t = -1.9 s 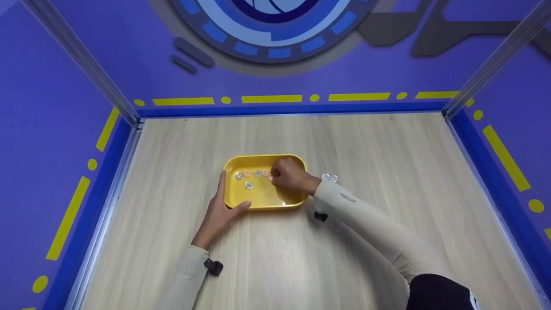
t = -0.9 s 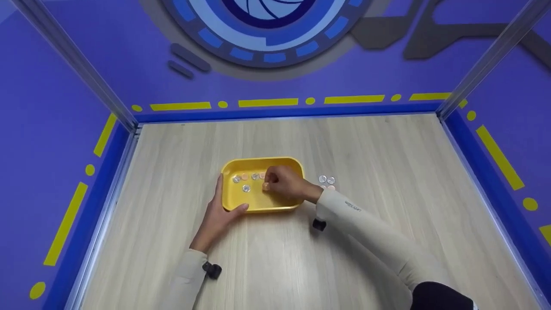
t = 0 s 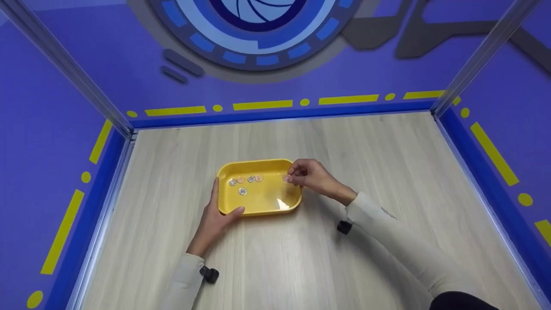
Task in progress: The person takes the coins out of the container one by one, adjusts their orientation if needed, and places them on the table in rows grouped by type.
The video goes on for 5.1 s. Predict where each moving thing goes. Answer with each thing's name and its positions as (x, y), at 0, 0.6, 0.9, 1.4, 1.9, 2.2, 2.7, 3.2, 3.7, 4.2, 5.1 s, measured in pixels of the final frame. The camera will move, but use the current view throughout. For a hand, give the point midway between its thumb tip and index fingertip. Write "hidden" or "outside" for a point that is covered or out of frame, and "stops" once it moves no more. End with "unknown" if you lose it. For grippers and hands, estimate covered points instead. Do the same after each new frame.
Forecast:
copper coin: (287, 178) (325, 181) (335, 188) (335, 188) (334, 189) (335, 190) (335, 190) hidden hidden hidden hidden
right hand: (291, 182) (330, 184) (339, 190) (340, 192) (340, 193) (340, 193) (337, 189) (319, 178) (296, 174) (281, 176) (263, 182)

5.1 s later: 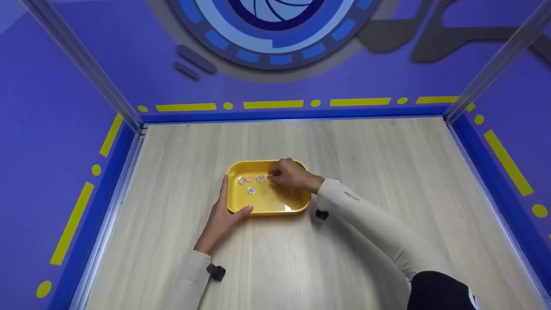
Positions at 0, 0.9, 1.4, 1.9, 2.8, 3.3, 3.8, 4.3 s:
copper coin: (267, 178) hidden hidden hidden (273, 190) (290, 182) (308, 180) (327, 183)
right hand: (271, 182) (265, 186) (268, 188) (262, 192) (277, 194) (293, 187) (311, 183) (331, 186)

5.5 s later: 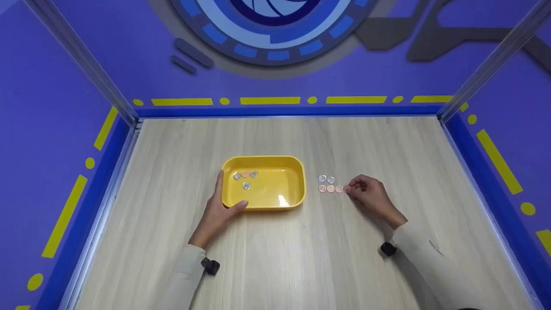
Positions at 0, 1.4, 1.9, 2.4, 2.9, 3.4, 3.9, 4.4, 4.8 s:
right hand: (350, 192) (351, 191) (345, 188) (318, 173) (295, 170) (280, 171) (266, 180) (257, 187) (252, 189)

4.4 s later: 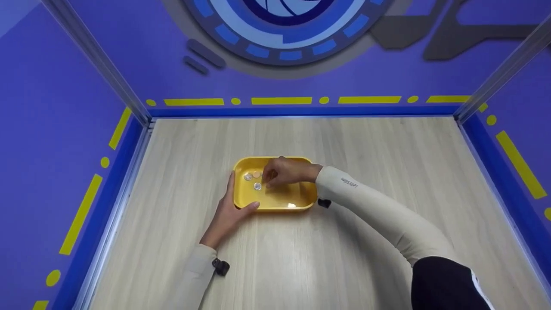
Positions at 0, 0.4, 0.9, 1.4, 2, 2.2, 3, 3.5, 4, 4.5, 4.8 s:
silver coin: (257, 186) (257, 186) (257, 186) (257, 186) (257, 187) (261, 185) (275, 181) (288, 180) (301, 176) (316, 174) (327, 173)
right hand: (268, 188) (263, 189) (262, 190) (260, 190) (260, 190) (259, 189) (280, 183) (292, 183) (304, 180) (320, 177) (331, 176)

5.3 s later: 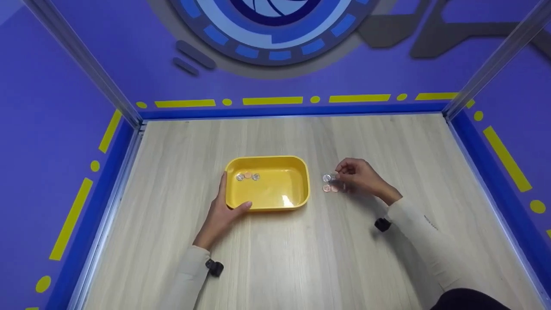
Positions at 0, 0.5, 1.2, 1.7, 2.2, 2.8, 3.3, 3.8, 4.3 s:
right hand: (339, 178) (347, 183) (347, 183) (347, 183) (338, 180) (319, 175) (302, 173) (289, 174) (277, 176)

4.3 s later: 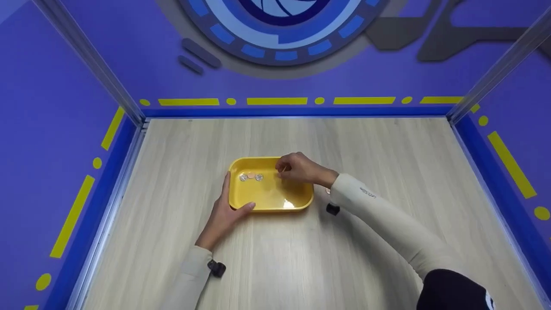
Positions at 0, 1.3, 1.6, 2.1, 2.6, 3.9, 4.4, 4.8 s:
silver coin: (258, 177) (258, 177) hidden hidden hidden (275, 187) (285, 185) (293, 183)
right hand: (280, 177) (261, 184) (259, 186) (256, 188) (256, 190) (282, 188) (292, 187) (298, 184)

